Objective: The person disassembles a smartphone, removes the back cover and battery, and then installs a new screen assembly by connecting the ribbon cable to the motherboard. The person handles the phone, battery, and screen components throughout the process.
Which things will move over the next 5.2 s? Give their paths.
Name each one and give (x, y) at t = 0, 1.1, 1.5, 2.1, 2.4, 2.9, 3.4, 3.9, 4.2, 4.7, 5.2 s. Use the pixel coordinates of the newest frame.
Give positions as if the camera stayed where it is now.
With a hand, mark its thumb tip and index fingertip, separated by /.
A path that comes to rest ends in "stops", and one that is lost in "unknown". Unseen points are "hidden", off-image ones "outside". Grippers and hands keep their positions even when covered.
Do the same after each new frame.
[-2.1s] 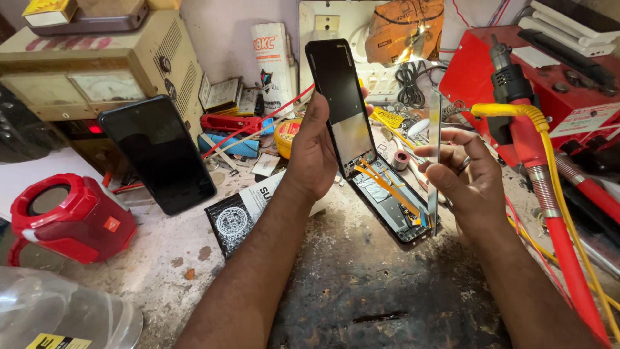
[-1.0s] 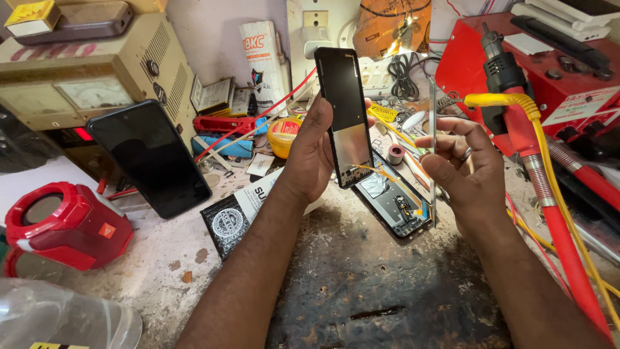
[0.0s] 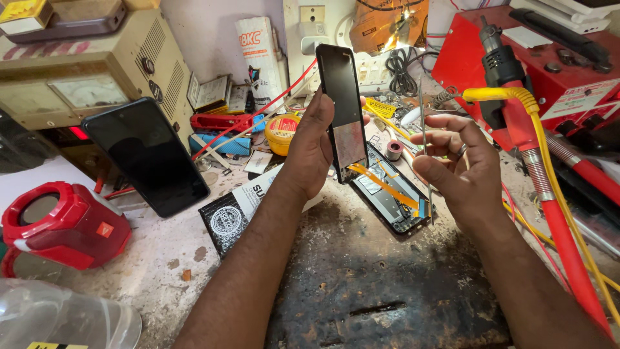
black smartphone chassis with battery: (342, 113) (349, 119) (326, 120) (329, 116) (327, 115) (336, 127) (347, 125) (340, 119) (331, 122) (344, 135) (354, 137)
screen assembly with orange ribbon cable: (425, 147) (452, 136) (485, 127) (489, 126) (487, 126) (403, 167) (403, 182) (372, 230) stops
left hand: (323, 97)/(346, 82) (336, 109)/(352, 88) (290, 99)/(339, 93) (291, 96)/(341, 80) (289, 97)/(336, 82) (334, 108)/(310, 105) (341, 132)/(326, 98) (338, 124)/(328, 98) (330, 122)/(320, 98) (320, 112)/(365, 122) (337, 108)/(365, 124)
right hand: (418, 161)/(430, 122) (452, 135)/(458, 116) (517, 126)/(476, 104) (538, 120)/(477, 103) (536, 120)/(477, 102) (423, 138)/(407, 145) (403, 161)/(409, 149) (428, 152)/(430, 139) (373, 190)/(383, 151) (366, 190)/(365, 171) (370, 196)/(368, 181)

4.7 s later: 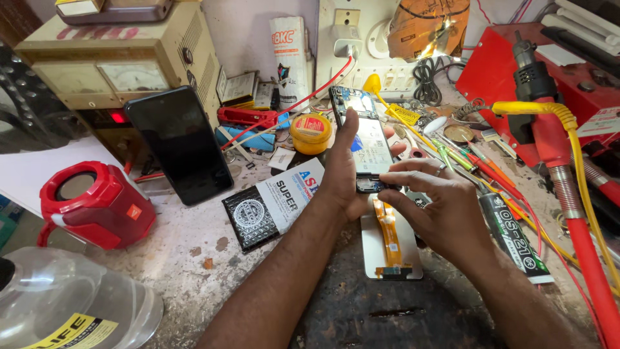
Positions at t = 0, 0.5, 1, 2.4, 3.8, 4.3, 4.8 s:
black smartphone chassis with battery: (364, 140) (375, 142) (364, 138) (361, 145) (352, 127) (340, 119) (357, 112)
screen assembly with orange ribbon cable: (389, 236) (389, 236) (389, 236) (389, 236) (449, 220) (472, 205) (526, 171)
left hand: (344, 115)/(386, 128) (362, 112)/(386, 129) (339, 107)/(386, 130) (354, 131)/(360, 130) (344, 111)/(346, 108) (317, 113)/(352, 116) (341, 113)/(366, 119)
right hand: (385, 195)/(386, 176) (388, 201)/(387, 187) (399, 199)/(382, 174) (419, 242)/(433, 219) (476, 211)/(458, 202) (511, 196)/(463, 164) (558, 167)/(525, 137)

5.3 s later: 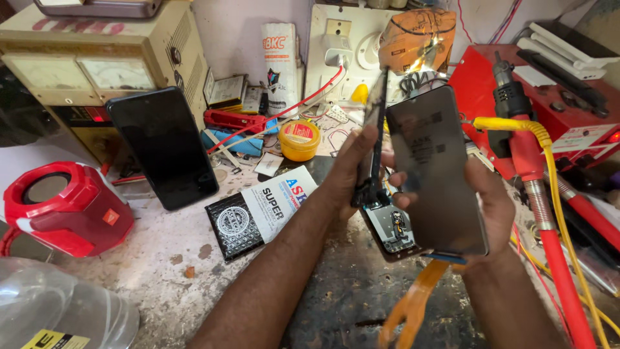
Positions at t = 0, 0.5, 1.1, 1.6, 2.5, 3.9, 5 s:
black smartphone chassis with battery: (373, 139) (376, 137) (359, 138) (351, 127) (381, 142) (379, 150) (383, 157)
screen assembly with orange ribbon cable: (437, 172) (467, 168) (543, 142) (532, 164) (490, 145) (555, 185) (541, 177)
left hand: (365, 128)/(384, 146) (353, 127)/(400, 138) (326, 117)/(380, 118) (321, 112)/(364, 107) (376, 131)/(393, 126) (359, 137)/(376, 128) (377, 155)/(386, 124)
right hand: (480, 160)/(416, 133) (498, 169)/(456, 124) (552, 144)/(580, 112) (505, 179)/(549, 149) (465, 162)/(515, 125) (583, 211)/outside (495, 200)/(553, 159)

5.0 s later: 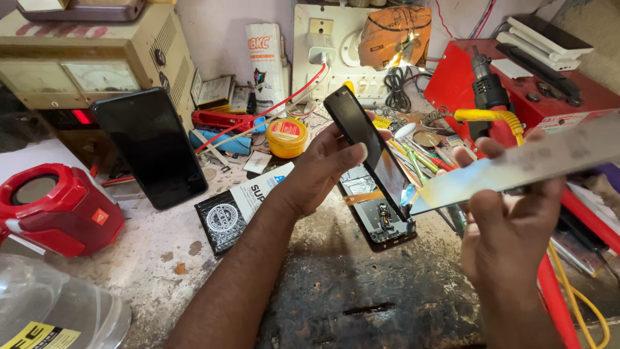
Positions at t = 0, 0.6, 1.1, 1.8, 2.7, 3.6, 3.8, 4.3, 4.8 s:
black smartphone chassis with battery: (369, 151) (366, 147) (364, 157) (371, 156) (349, 155) (344, 158) (347, 159) (348, 157) (351, 162)
screen assembly with orange ribbon cable: (518, 165) (391, 150) (378, 160) (376, 158) (361, 157) (356, 159) (358, 159) (360, 158) (365, 163)
left hand: (363, 150)/(371, 119) (367, 153)/(374, 130) (369, 162)/(374, 142) (374, 150)/(370, 139) (297, 117)/(369, 120) (284, 128)/(360, 123) (286, 128)/(363, 124) (290, 125)/(365, 122) (297, 123)/(372, 129)
right hand: (475, 189)/(529, 147) (379, 179)/(396, 122) (368, 186)/(379, 144) (370, 189)/(370, 138) (406, 162)/(372, 163) (389, 215)/(395, 198) (395, 213)/(399, 199) (391, 215)/(396, 201) (394, 228)/(394, 208)

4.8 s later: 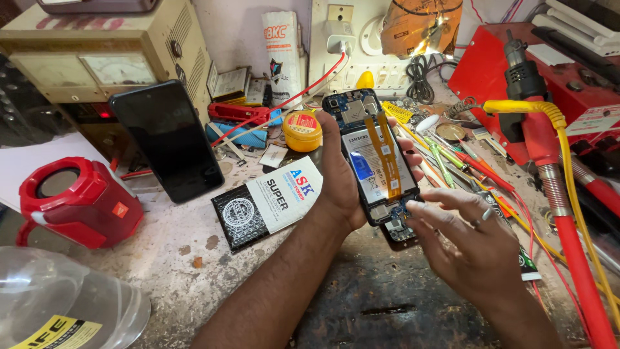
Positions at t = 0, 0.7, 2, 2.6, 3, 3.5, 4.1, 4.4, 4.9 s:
black smartphone chassis with battery: (370, 156) (375, 160) (385, 170) stops
screen assembly with orange ribbon cable: (385, 157) (388, 160) (396, 173) (395, 171) stops
left hand: (314, 116)/(393, 122) (317, 119)/(397, 134) (336, 115)/(409, 145) (334, 117)/(409, 149) (337, 119)/(410, 149) (336, 116)/(409, 146) (335, 114)/(406, 142) (340, 115)/(411, 146) (342, 118)/(412, 144)
right hand: (414, 225)/(415, 204) (406, 220)/(406, 210) (424, 207)/(429, 198) (429, 224)/(417, 207) (423, 228)/(418, 206) (429, 226)/(428, 209) (426, 222)/(430, 209) (425, 225)/(427, 211) (423, 229)/(427, 218)

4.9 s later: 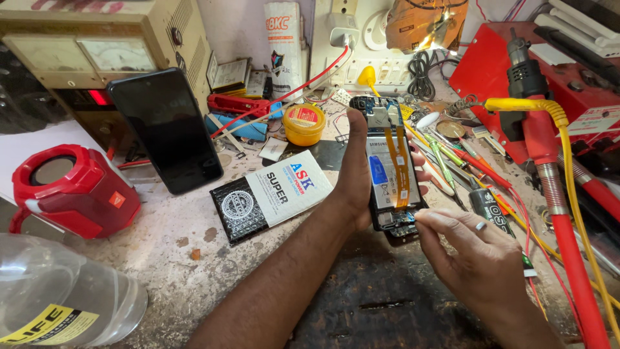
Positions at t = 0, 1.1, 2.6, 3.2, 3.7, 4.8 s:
left hand: (344, 112)/(412, 141) (330, 115)/(400, 141) (327, 112)/(403, 140) (335, 117)/(409, 136) (335, 116)/(412, 145) (328, 123)/(403, 145)
right hand: (420, 225)/(425, 214) (402, 239)/(410, 215) (410, 223)/(421, 193) (432, 205)/(430, 187) (428, 205)/(429, 196) (419, 220)/(429, 197)

